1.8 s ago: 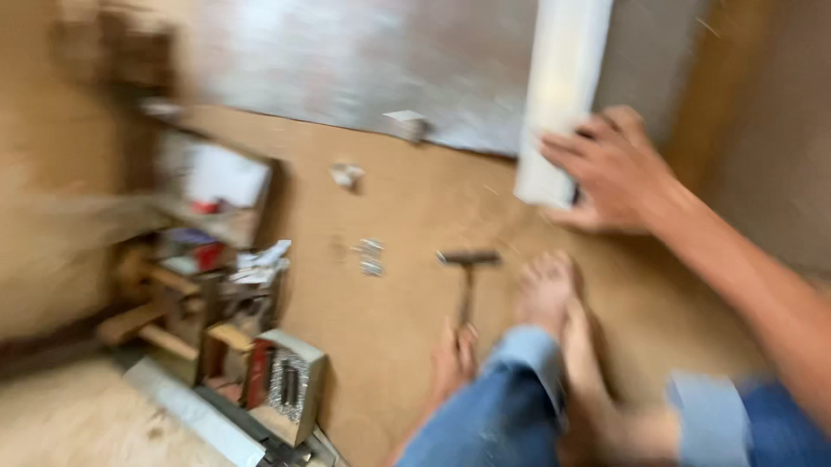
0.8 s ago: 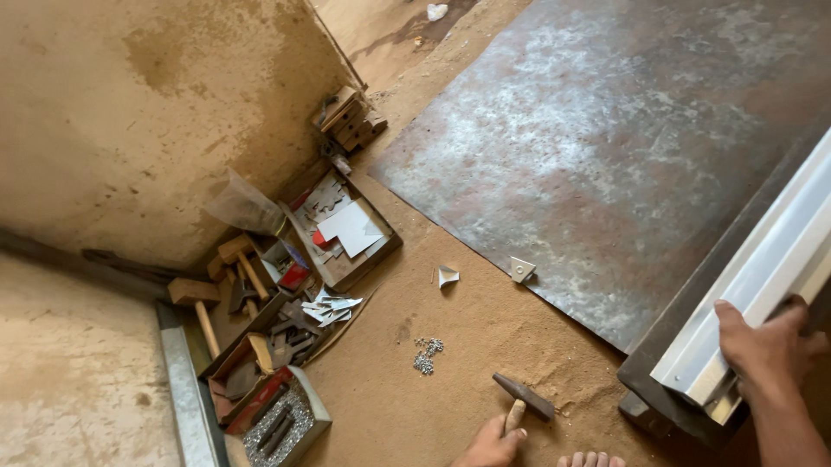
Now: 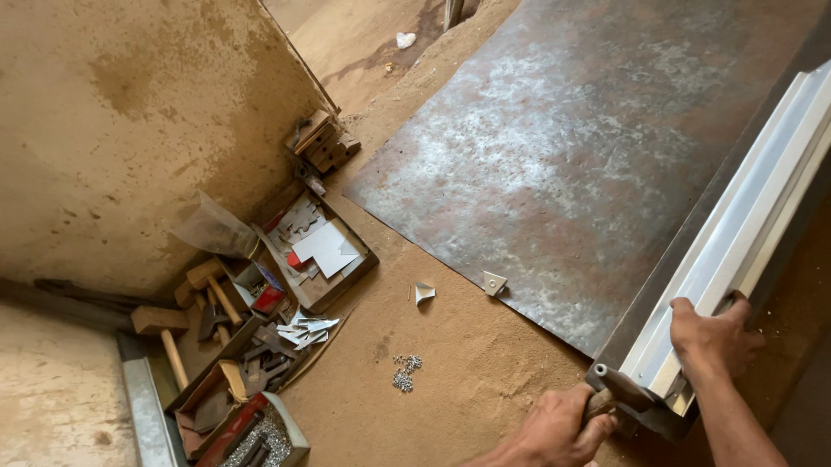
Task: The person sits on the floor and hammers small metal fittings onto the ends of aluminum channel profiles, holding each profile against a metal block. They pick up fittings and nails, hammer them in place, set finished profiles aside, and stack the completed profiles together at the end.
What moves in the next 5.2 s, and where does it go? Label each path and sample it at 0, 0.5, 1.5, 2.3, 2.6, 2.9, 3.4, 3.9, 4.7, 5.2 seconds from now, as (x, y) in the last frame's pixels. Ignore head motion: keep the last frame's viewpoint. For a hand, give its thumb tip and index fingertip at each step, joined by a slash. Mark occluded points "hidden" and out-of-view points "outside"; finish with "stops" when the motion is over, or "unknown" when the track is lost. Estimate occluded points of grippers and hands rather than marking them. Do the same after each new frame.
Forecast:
steel hammer with wooden handle: (600, 402) (602, 404) (553, 370) (532, 378) (494, 412) (512, 419) (521, 418) (482, 401) (454, 393) (454, 393)
aluminum channel profile: (738, 240) (742, 233) (734, 238) (730, 246) (761, 266) outside outside hidden hidden hidden
aluminum channel profile: hidden hidden hidden outside outside outside outside outside (717, 358) (735, 382)
small metal corner fitting: (423, 293) (423, 293) (423, 293) (423, 293) (423, 293) (423, 293) (423, 293) (423, 293) (423, 293) (562, 386)
left hand: (607, 420)/(593, 418) (608, 406)/(589, 403) (610, 412)/(597, 394) (569, 389)/(554, 380) (506, 425)/(501, 407) outside/(579, 460) outside/(579, 463) (500, 431)/(488, 426) (434, 314)/(423, 301) (536, 371)/(545, 375)
right hand: (674, 307)/(747, 303) (675, 302)/(741, 295) (672, 301)/(735, 297) (660, 331)/(734, 319) (695, 403)/(751, 385) outside outside (818, 444)/outside (760, 398)/(771, 403) (698, 414)/(703, 426)

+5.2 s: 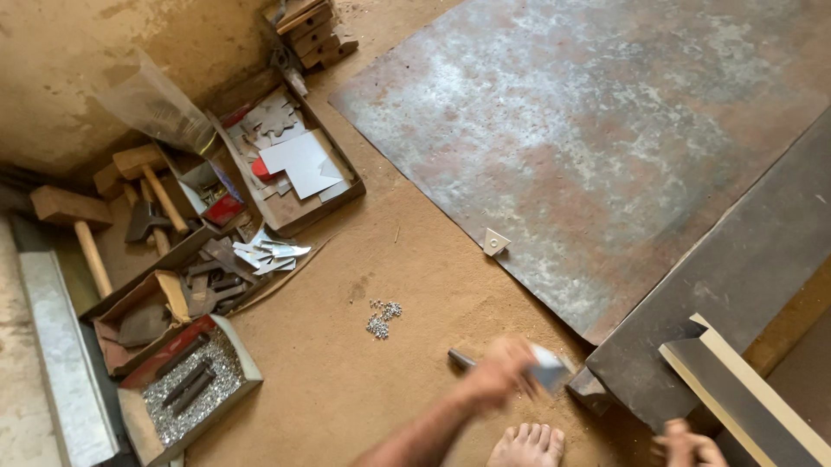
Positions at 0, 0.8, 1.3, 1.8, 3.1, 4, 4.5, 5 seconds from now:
steel hammer with wooden handle: (464, 366) (464, 366) (464, 366) (464, 366) (506, 366) (524, 322) (476, 405) (476, 405)
aluminum channel profile: (760, 409) (760, 409) (760, 409) outside (730, 413) (733, 416) (635, 344) (736, 335)
small metal corner fitting: (545, 367) (579, 443) (587, 463) (540, 353) (566, 295) (572, 299) (582, 324) (612, 352)
left hand: (532, 354)/(539, 359) (591, 465)/(607, 436) outside/(617, 455) (555, 370)/(568, 339) (482, 377)/(477, 364) (520, 335)/(517, 328) (429, 369)/(421, 364) (353, 299)/(350, 298)
right hand: (668, 413)/(665, 422) (589, 443)/(589, 424) (593, 464)/(578, 442) (634, 374)/(673, 350) (560, 305)/(581, 290) (564, 314)/(589, 301) (576, 339)/(587, 322) (617, 371)/(681, 336)

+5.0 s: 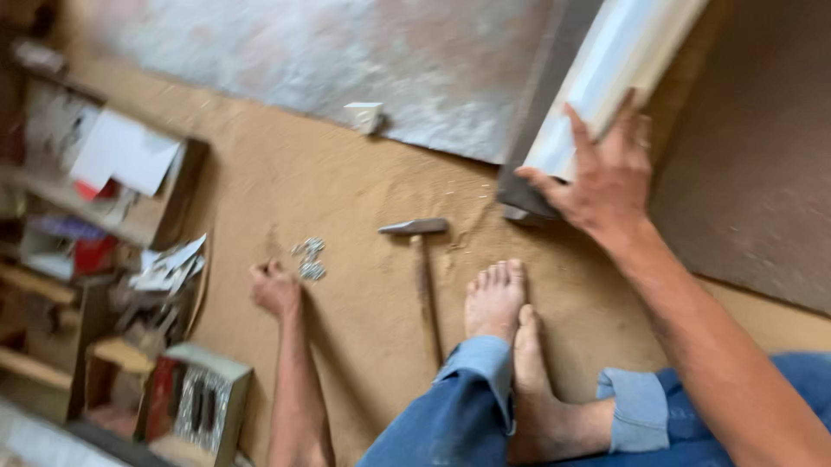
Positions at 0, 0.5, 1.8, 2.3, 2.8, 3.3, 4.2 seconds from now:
steel hammer with wooden handle: (423, 285) (423, 285) (507, 264) (490, 256) (505, 240) (483, 316) (417, 285)
aluminum channel profile: (617, 71) (628, 105) (626, 140) (613, 145) (614, 118) (599, 156) (565, 138)
small metal corner fitting: (530, 155) (580, 172) hidden hidden hidden hidden hidden
left hand: (270, 256)/(267, 257) (531, 254)/(532, 245) (494, 301)/(470, 289) (480, 294)/(470, 275) (491, 278)/(474, 268) (512, 289)/(490, 280) (284, 247)/(282, 244)
right hand: (529, 178)/(573, 103) (552, 176)/(604, 133) (546, 228)/(586, 195) (541, 226)/(578, 181) (542, 233)/(566, 172) (543, 237)/(563, 180) (542, 207)/(576, 153)

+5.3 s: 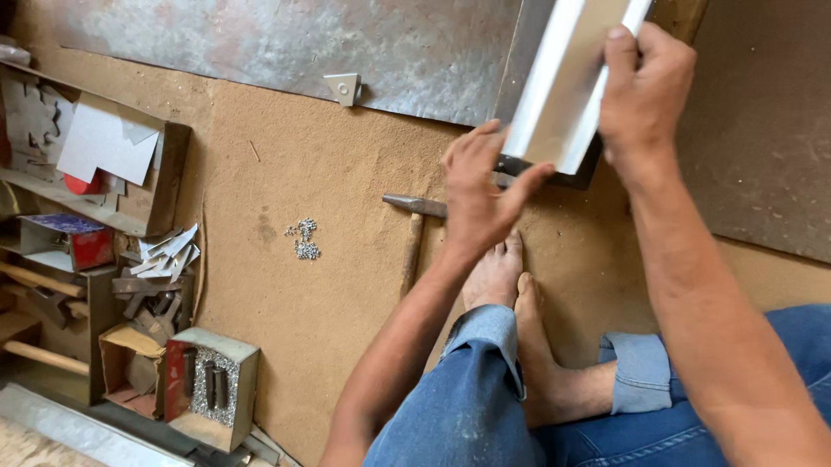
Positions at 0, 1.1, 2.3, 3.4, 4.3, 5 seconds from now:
steel hammer with wooden handle: (412, 253) (412, 247) (453, 241) (448, 225) (499, 199) (496, 208)
aluminum channel profile: (578, 71) (531, 69) (524, 94) (518, 100) (553, 74) (549, 73)
left hand: (544, 170)/(510, 124) (428, 254)/(400, 243) (452, 257)/(427, 251) (445, 248)/(428, 243) (529, 207)/(495, 195) (529, 221)/(516, 185)
right hand: (602, 36)/(605, 59) (509, 187)/(509, 114) (509, 183)/(511, 117) (517, 186)/(506, 111) (537, 34)/outside (565, 38)/outside

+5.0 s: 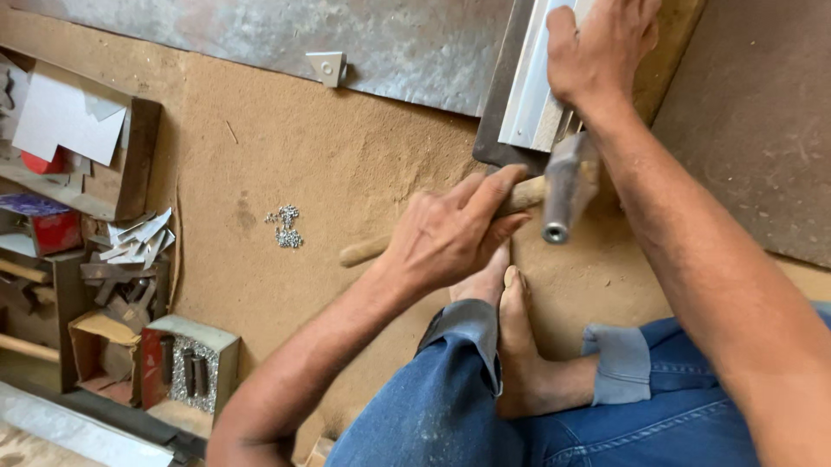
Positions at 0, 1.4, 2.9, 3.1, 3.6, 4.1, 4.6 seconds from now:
steel hammer with wooden handle: (487, 208) (331, 259) (331, 259) (331, 259) (331, 259) (331, 259) (341, 184)
aluminum channel profile: (545, 58) (648, 55) (648, 55) (667, 67) (642, 100) (639, 98) (619, 94)
small metal corner fitting with hole: (326, 67) (329, 85) (438, 198) (409, 153) (422, 95) (438, 83) (432, 70)
left hand: (519, 217)/(507, 178) (333, 77)/(329, 77) (473, 217)/(453, 172) (441, 170)/(420, 126) (440, 115)/(439, 64) (411, 182)/(382, 162) (370, 198)/(366, 189)
right hand: (564, 21)/outside (694, 192)/(752, 120) (504, 110)/(535, 64) (490, 79)/(516, 18) (476, 130)/(499, 67) (426, 118)/(439, 61) (419, 101)/(434, 48)

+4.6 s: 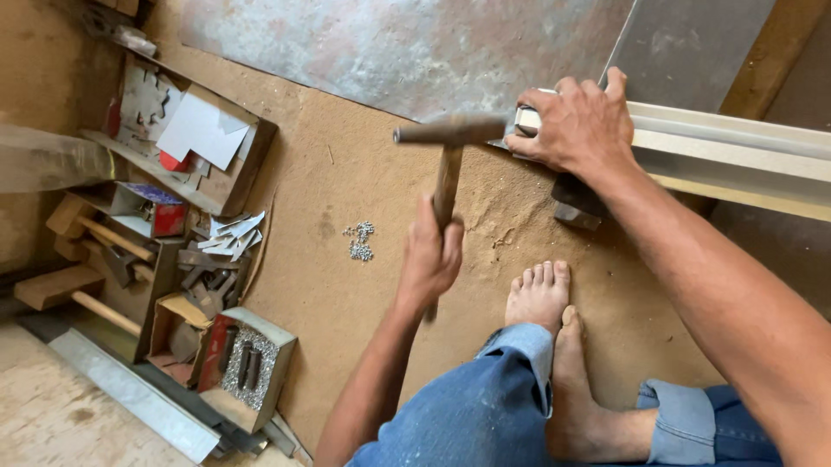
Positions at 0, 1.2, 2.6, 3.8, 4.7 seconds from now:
steel hammer with wooden handle: (444, 201) (462, 280) (462, 280) (523, 286) (548, 253)
aluminum channel profile: (695, 156) (732, 114) (737, 149) (670, 160) (670, 132)
small metal corner fitting with hole: (526, 119) (543, 141) hidden hidden hidden
left hand: (451, 222)/(448, 214) (400, 255)/(381, 252) (551, 261)/(555, 252) (522, 307)/(505, 286) (535, 310)/(526, 297)
right hand: (505, 144)/(523, 102) (537, 168)/(539, 138) (673, 218)/(734, 184) (598, 237)/(648, 202) (594, 242)/(627, 182)

